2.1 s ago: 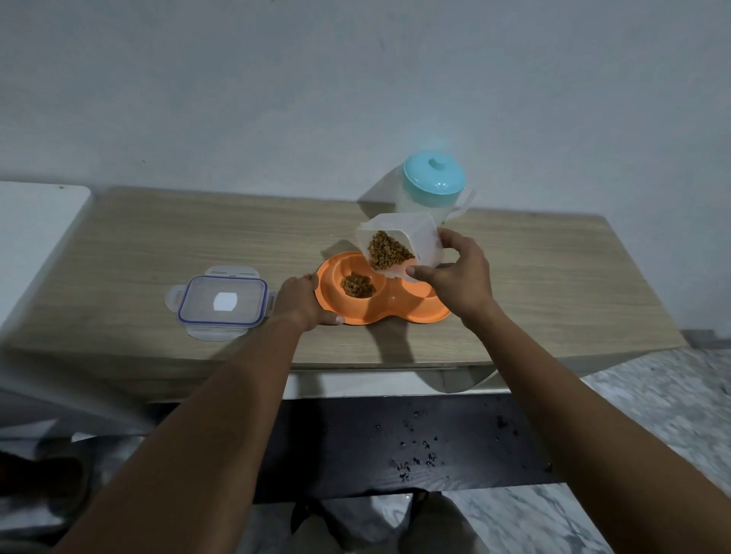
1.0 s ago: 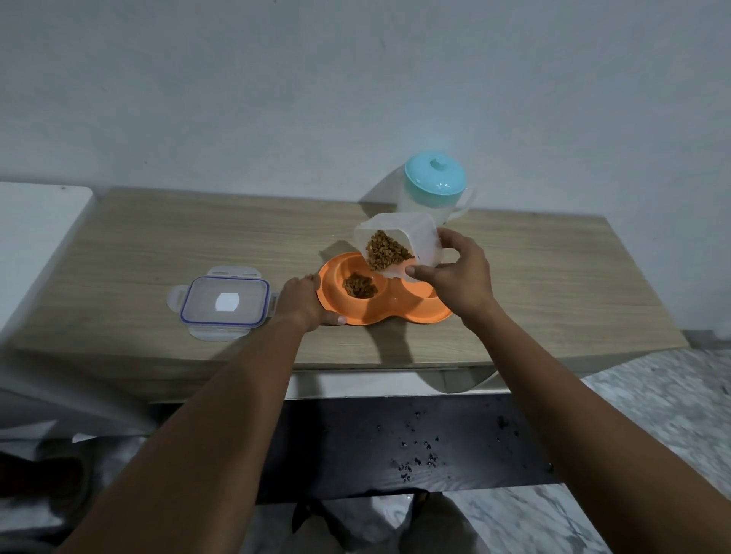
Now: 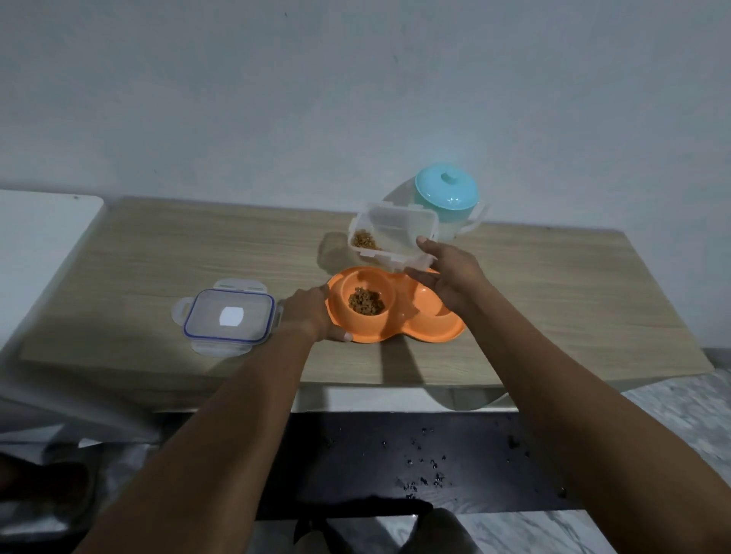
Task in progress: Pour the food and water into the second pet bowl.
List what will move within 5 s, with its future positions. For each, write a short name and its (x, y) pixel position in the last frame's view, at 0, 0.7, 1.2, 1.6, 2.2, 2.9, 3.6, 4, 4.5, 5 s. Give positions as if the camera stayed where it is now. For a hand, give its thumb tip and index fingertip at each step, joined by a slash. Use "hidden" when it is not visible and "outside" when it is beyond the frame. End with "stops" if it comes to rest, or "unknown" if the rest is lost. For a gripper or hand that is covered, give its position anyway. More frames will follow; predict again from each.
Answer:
clear plastic food container: (392, 236) (353, 229) stops
water pitcher with blue lid: (443, 204) (443, 204) (443, 204) (444, 204) (488, 231) (525, 294) (514, 304) (516, 306) (523, 305) (525, 304)
left hand: (352, 339)/(336, 297) (352, 334)/(335, 287) (384, 324)/(342, 261) (390, 324)/(361, 278) (382, 327)/(349, 267) (392, 318)/(345, 268) stops
right hand: (414, 242)/(419, 244) (379, 234)/(379, 240) (475, 189)/(485, 191) (468, 185)/(466, 208) (507, 213)/(512, 235) (544, 269)/(552, 291) (524, 273)/(551, 305) (526, 272)/(556, 305) (534, 272)/(551, 300) (540, 270)/(550, 297)

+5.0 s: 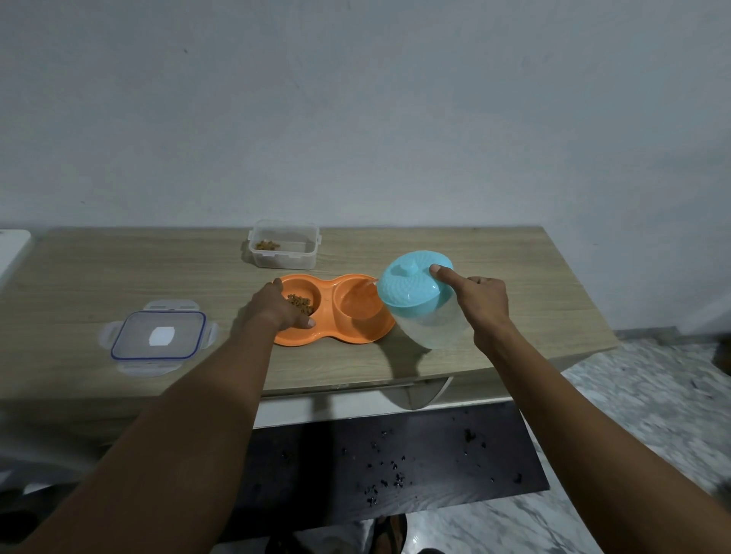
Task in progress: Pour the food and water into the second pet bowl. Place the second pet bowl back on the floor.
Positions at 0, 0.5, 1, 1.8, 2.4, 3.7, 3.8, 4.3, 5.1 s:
water pitcher with blue lid: (421, 298) (422, 297) (424, 298) (382, 225) (361, 228) stops
orange double pet bowl: (329, 310) (328, 309) (327, 310) (335, 300) (339, 297) (569, 310) (638, 312) outside (627, 336)
left hand: (315, 326)/(275, 282) (315, 325)/(276, 281) (314, 325)/(275, 281) (320, 325)/(277, 282) (318, 325)/(275, 283) (474, 289)/(454, 279) (529, 291)/(507, 281) (693, 290)/(661, 276) (587, 348)/(578, 341)
right hand: (431, 267)/(451, 290) (431, 267)/(447, 290) (436, 268)/(450, 293) (400, 202)/(409, 218) (394, 207)/(399, 228) (583, 301)/(574, 305) (642, 304)/(630, 308) outside (632, 348)/(632, 345)

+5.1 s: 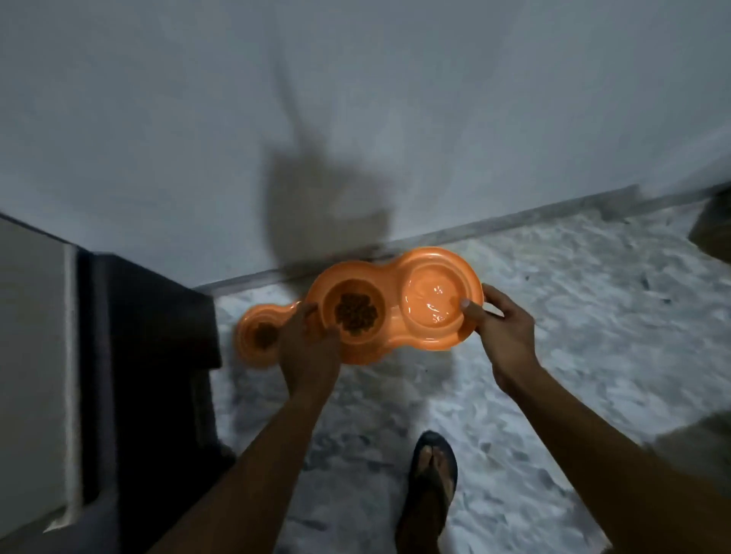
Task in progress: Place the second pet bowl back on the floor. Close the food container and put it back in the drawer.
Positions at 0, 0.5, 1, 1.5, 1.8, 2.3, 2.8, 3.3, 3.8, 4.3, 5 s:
orange double pet bowl: (394, 305) (393, 308) (389, 321) (389, 321) (389, 321) hidden hidden hidden hidden hidden hidden
left hand: (336, 324)/(326, 304) (364, 319)/(352, 309) (365, 326)/(351, 309) unknown
right hand: (458, 303)/(470, 287) (427, 301)/(431, 297) (416, 310)/(434, 302) unknown

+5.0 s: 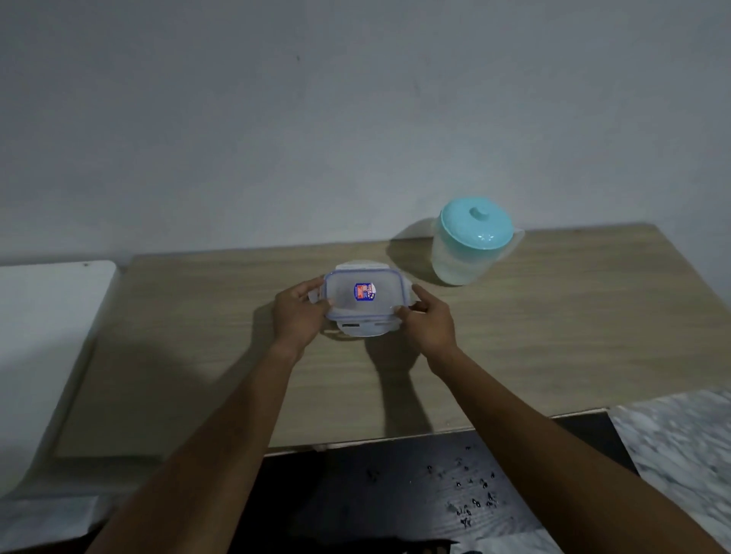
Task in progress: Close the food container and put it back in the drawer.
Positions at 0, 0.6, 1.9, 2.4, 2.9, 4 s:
clear plastic food container: (364, 305) (367, 299) (370, 297) (367, 295) (373, 321) (364, 411)
clear lid with blue seal: (364, 294) (366, 289) (365, 285) (362, 280) (373, 333) (370, 444)
left hand: (332, 303)/(323, 283) (335, 294)/(318, 283) (339, 297)/(328, 301) (347, 322)/(342, 261) (362, 365)/(342, 326) (363, 448)/(356, 442)
right hand: (395, 307)/(414, 287) (391, 307)/(407, 289) (394, 301)/(406, 285) (385, 319)/(376, 255) (385, 360)/(397, 304) (381, 434)/(390, 405)

